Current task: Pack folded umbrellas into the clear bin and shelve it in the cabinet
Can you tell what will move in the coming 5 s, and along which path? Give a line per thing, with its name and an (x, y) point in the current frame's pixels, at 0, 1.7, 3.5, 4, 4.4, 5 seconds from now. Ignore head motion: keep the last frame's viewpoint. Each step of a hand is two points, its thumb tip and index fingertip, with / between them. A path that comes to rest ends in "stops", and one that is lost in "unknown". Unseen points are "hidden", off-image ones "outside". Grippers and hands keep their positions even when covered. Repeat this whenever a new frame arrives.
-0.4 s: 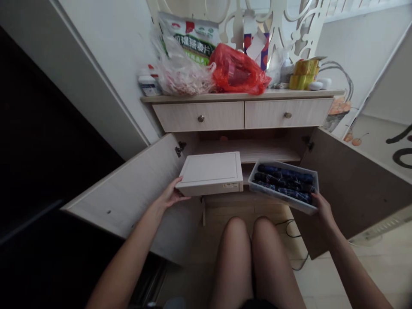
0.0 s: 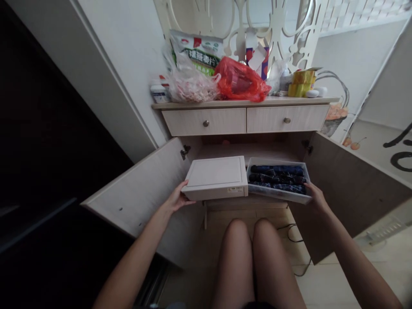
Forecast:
left cabinet door: (148, 196) (148, 196) (148, 196) (148, 196) (165, 197) (213, 172)
right cabinet door: (351, 193) (351, 193) (351, 193) (351, 193) (326, 183) (282, 166)
white box casing: (216, 177) (246, 155) (245, 145) (245, 145) (245, 145) hidden
left hand: (189, 182)/(194, 184) (225, 152)/(227, 156) (221, 162)/(222, 162) unknown

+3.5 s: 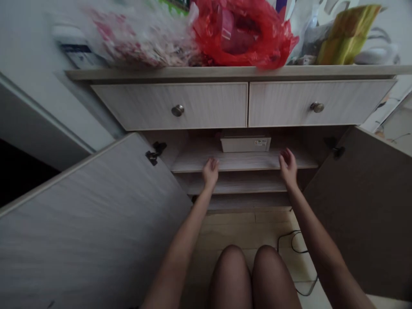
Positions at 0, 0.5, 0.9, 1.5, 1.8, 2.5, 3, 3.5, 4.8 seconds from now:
left cabinet door: (103, 236) (103, 236) (115, 236) (198, 185) (200, 178) (198, 176) (198, 178) (193, 189) (198, 188)
right cabinet door: (367, 215) (367, 215) (350, 206) (309, 186) (301, 179) (299, 177) (298, 178) (309, 191) (304, 184)

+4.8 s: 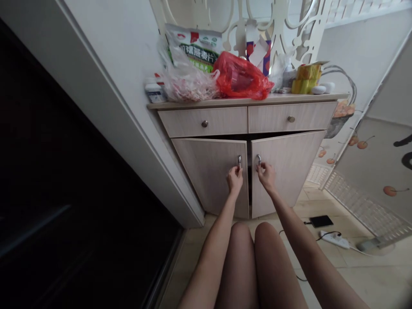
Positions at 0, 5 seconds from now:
left cabinet door: (214, 174) (146, 205)
right cabinet door: (286, 170) (343, 196)
left hand: (240, 169)/(240, 169) (214, 157)/(211, 153)
right hand: (258, 165)/(258, 166) (250, 155)/(250, 148)

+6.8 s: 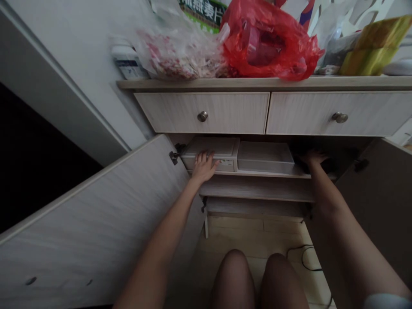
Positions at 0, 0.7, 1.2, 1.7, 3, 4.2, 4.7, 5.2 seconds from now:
left cabinet door: (109, 233) (109, 233) (109, 233) (142, 230) (213, 181) (211, 192) (211, 192) (212, 184)
right cabinet door: (377, 219) (377, 219) (377, 219) (368, 219) (307, 180) (328, 200) (328, 200) (317, 191)
right hand: (297, 150)/(311, 145) (287, 164)/(284, 152) unknown

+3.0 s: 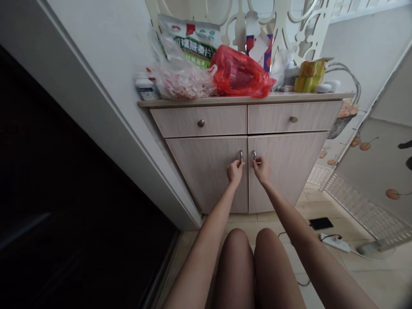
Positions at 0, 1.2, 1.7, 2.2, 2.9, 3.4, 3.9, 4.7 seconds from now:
left cabinet door: (210, 173) (209, 174) (209, 174) (209, 173) (202, 185) (163, 208) (141, 211) (141, 211)
right cabinet door: (285, 170) (286, 172) (286, 172) (284, 171) (301, 180) (345, 202) (354, 200) (354, 200)
left hand: (243, 163)/(243, 164) (229, 153)/(230, 175) (226, 154)/(230, 171) (246, 156)/(242, 157) (211, 201)/(209, 197) (131, 239)/(130, 236) (154, 221)/(142, 214) (237, 161)/(239, 163)
right hand: (252, 158)/(254, 163) (262, 158)/(270, 172) (271, 151)/(267, 167) (252, 154)/(253, 157) (301, 202)/(298, 199) (385, 228)/(379, 225) unknown

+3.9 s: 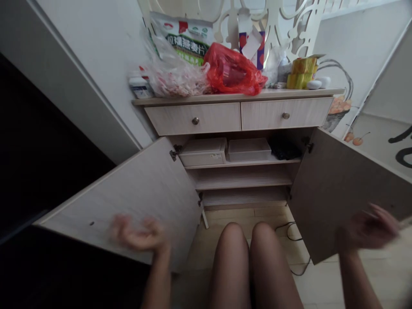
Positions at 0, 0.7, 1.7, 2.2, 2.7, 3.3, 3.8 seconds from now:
clear plastic bin: (248, 150) (250, 149) (246, 213) stops
left hand: (150, 214)/(138, 207) (232, 157)/(235, 159) (216, 223)/(218, 217) (219, 222)/(223, 219) (221, 222)/(223, 218) stops

